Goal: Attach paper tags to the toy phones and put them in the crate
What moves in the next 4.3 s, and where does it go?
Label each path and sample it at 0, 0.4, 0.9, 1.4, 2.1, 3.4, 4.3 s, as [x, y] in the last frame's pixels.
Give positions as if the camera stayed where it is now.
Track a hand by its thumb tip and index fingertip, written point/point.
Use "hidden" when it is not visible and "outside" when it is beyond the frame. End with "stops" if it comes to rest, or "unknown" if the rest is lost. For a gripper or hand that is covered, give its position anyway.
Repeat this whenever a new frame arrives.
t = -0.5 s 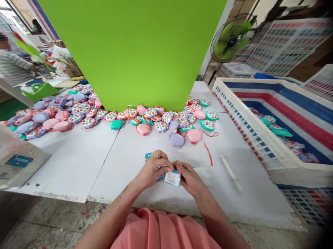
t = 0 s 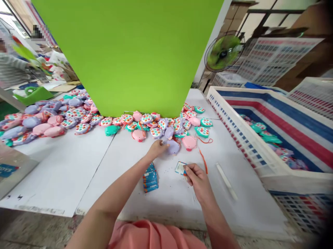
purple toy phone: [173, 147] [178, 160] [181, 176] [179, 175] [174, 177] [176, 180] [169, 181]
blue and white paper tag: [181, 168] [197, 158] [191, 154] [189, 156] [178, 187] hidden [172, 181]
left hand: [170, 145]/[164, 143] [179, 160]/[173, 154] [177, 171]/[178, 168] [170, 161]/[169, 166] [177, 170]/[176, 172] [176, 173]/[178, 168] [169, 168]/[170, 168]
right hand: [185, 166]/[185, 170] [201, 159]/[200, 160] [194, 157]/[193, 156] [191, 158]/[190, 158] [178, 179]/[182, 183] [177, 171]/[176, 170] [175, 173]/[172, 174]

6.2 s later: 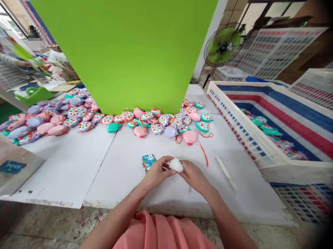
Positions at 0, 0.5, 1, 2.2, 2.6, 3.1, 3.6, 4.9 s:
blue and white paper tag: hidden hidden hidden hidden [148, 157] [160, 160] [162, 163] [165, 160]
bundle of white plastic tag fasteners: [176, 165] [174, 165] [172, 165] [175, 156] stops
left hand: [176, 171]/[175, 160] [166, 163]/[168, 162] [155, 155]/[157, 158] [155, 158]/[155, 158] [148, 160]/[146, 155] [158, 161]/[157, 155] [162, 163]/[162, 154] [156, 152]/[155, 148]
right hand: [179, 170]/[175, 165] [176, 170]/[173, 169] [173, 170]/[171, 164] [188, 153]/[188, 152] [181, 158]/[181, 155] [170, 162]/[167, 160] [169, 161]/[169, 155] [166, 161]/[164, 164]

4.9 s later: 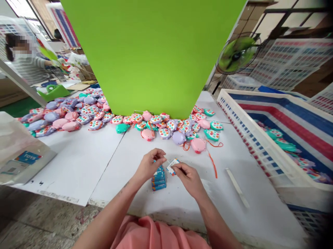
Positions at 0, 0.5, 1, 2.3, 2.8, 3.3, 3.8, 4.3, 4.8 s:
pink toy phone: [148, 135] [150, 133] [183, 170] [180, 178] [185, 180] [183, 180] [183, 183] [185, 172] [186, 171]
blue and white paper tag: [173, 167] [183, 167] [192, 153] [207, 160] [196, 185] [188, 184] [183, 183] hidden hidden
left hand: [164, 158]/[164, 154] [154, 136]/[152, 132] [182, 173]/[181, 163] [181, 170]/[181, 171] [185, 173]/[187, 169] [184, 178]/[189, 176] [187, 176]/[193, 174] [192, 189]/[192, 188] [190, 183]/[188, 184]
right hand: [174, 168]/[172, 171] [184, 167]/[181, 169] [194, 154]/[191, 154] [204, 164]/[202, 163] [196, 180]/[200, 188] [187, 177]/[185, 175] [184, 175]/[183, 177] [183, 172]/[183, 172] [184, 172]/[183, 171]

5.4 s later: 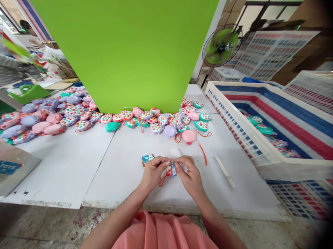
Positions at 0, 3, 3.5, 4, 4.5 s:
bundle of white plastic tag fasteners: [176, 153] [174, 156] [172, 153] [174, 152] [166, 155]
left hand: [171, 163]/[172, 162] [172, 156]/[171, 148] [162, 151]/[164, 156] [153, 147]/[153, 152] [158, 149]/[156, 154]

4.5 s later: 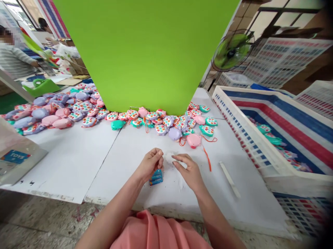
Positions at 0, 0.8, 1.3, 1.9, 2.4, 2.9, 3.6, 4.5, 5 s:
blue and white paper tag: hidden hidden hidden hidden [153, 159] [153, 159] [151, 157] [163, 162] [163, 162]
left hand: [163, 151]/[161, 156] [170, 163]/[170, 167] [168, 162]/[168, 167] [164, 165]/[166, 164] [156, 160]/[157, 158] [151, 160]/[151, 155] [151, 160]/[149, 155] [164, 164]/[165, 162] [163, 163]/[168, 161]
right hand: [176, 162]/[173, 156] [172, 166]/[167, 159] [174, 171]/[166, 160] [173, 167]/[168, 164] [173, 165]/[171, 167] [174, 165]/[172, 166] [172, 165]/[170, 166] [170, 160]/[169, 162] [170, 161]/[169, 164]

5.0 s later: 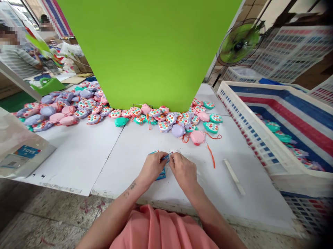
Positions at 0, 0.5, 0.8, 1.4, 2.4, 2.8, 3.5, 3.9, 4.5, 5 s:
green toy phone: [121, 122] [121, 122] [121, 122] [121, 122] [175, 158] [179, 162] [180, 164] [181, 166] [169, 159] [170, 162]
blue and white paper tag: [166, 158] [167, 161] [168, 160] [172, 159] [181, 144] [188, 143] [188, 145] [185, 146] [185, 165] [183, 167]
left hand: [166, 159]/[172, 157] [166, 156]/[167, 157] [165, 156]/[168, 158] [149, 137]/[151, 131] [177, 159]/[174, 151] [176, 161]/[176, 157] [175, 161]/[174, 160] [173, 159]/[172, 163] [170, 155]/[172, 151] [172, 159]/[174, 155]
right hand: [173, 157]/[172, 160] [170, 157]/[170, 157] [166, 160]/[164, 156] [174, 158]/[175, 162] [186, 144]/[184, 144] [190, 147]/[188, 144] [192, 147]/[190, 145] [190, 145]/[187, 146] [187, 161]/[185, 165] [184, 162]/[183, 166]

